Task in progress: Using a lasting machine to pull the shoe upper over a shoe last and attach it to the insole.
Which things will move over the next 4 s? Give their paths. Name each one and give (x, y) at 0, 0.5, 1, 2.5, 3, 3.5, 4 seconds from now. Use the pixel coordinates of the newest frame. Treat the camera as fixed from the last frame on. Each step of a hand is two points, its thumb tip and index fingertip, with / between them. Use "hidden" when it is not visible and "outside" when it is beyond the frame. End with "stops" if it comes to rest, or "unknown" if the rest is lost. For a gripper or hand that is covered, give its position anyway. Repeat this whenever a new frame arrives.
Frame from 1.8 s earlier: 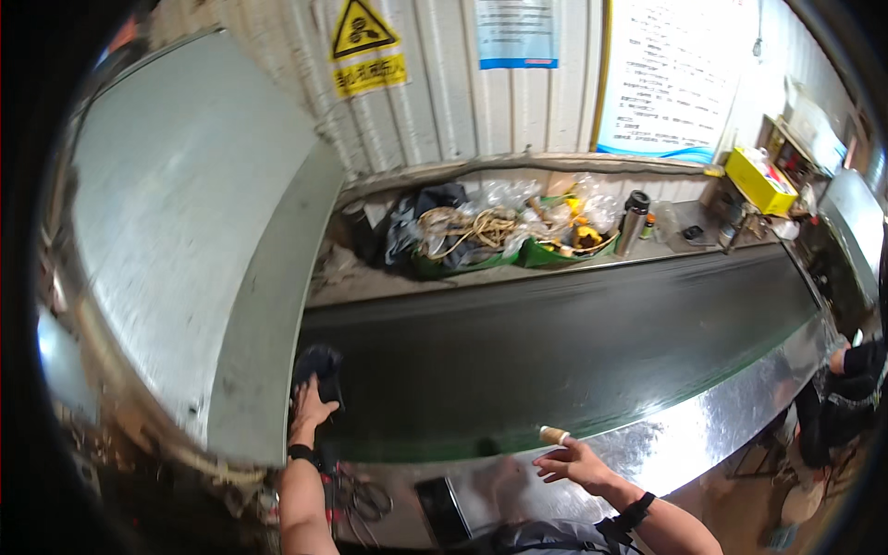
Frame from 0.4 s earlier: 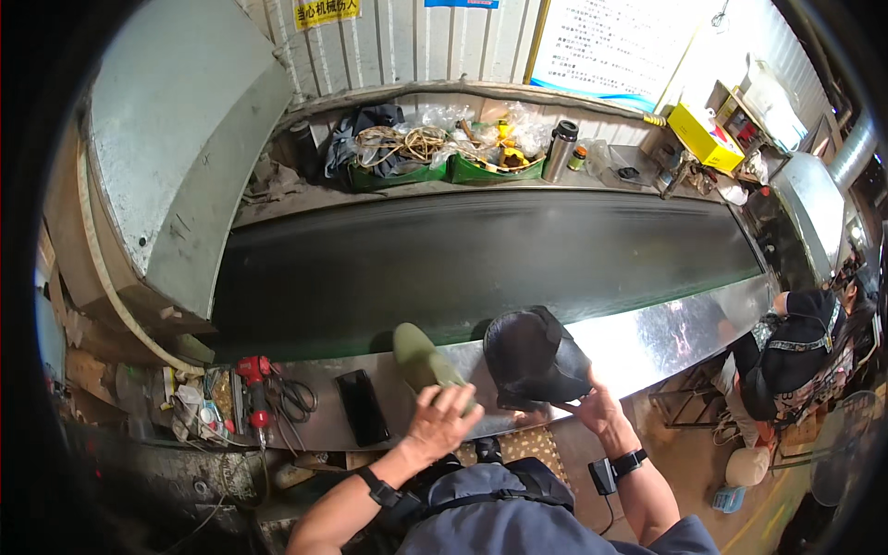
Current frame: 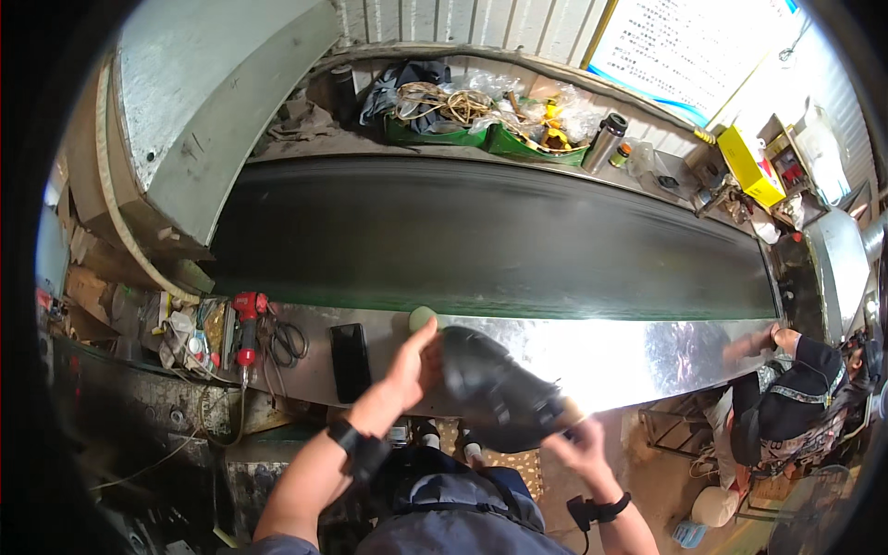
black leather shoe upper: (497, 388) (457, 379) (465, 396) hidden outside outside outside
green shoe last: (423, 322) (487, 414) (497, 432) outside outside stops
left hand: (441, 332)/(456, 340) (414, 314)/(410, 324) (446, 344)/(413, 337) outside outside outside outside
right hand: (543, 440)/(551, 411) (472, 446)/(514, 383) (495, 454)/(498, 405) outside outside outside (227, 552)/(227, 539)

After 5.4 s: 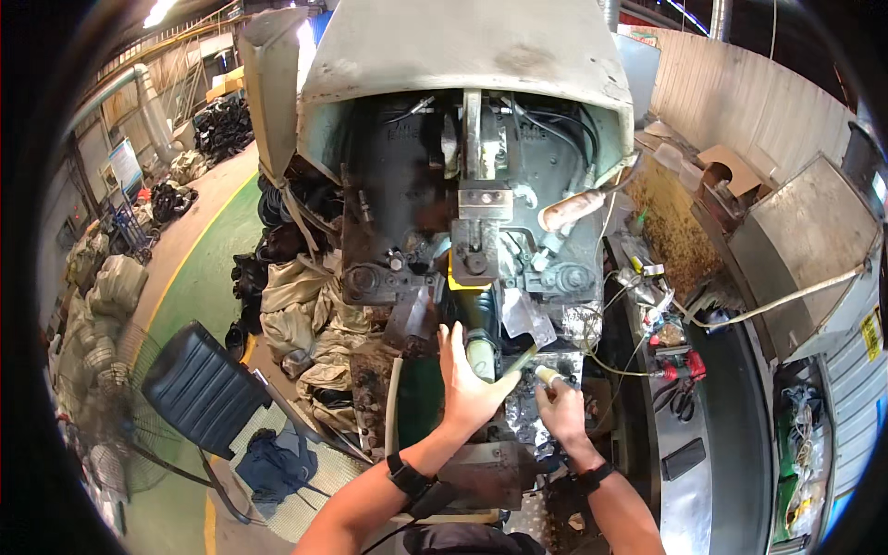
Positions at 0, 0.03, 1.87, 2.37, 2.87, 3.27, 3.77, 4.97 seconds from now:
black leather shoe upper: (475, 314) (475, 314) (475, 314) (475, 314) (475, 314) (480, 324) (481, 442) hidden
green shoe last: (480, 357) (480, 357) (480, 357) (480, 357) (480, 357) (493, 367) (527, 522) hidden
left hand: (507, 373)/(457, 324) (506, 374)/(456, 325) (503, 368)/(454, 323) (573, 465)/(583, 412) (550, 449)/(567, 418) (451, 375)/(443, 353) (486, 395)/(479, 359) (657, 473)/(674, 438)
right hand: (539, 389)/(545, 378) (538, 390)/(545, 376) (542, 381)/(545, 375) (598, 366)/(529, 364) (539, 374)/(507, 365) (477, 396)/(526, 346) (523, 530)/(571, 473) outside/(663, 554)

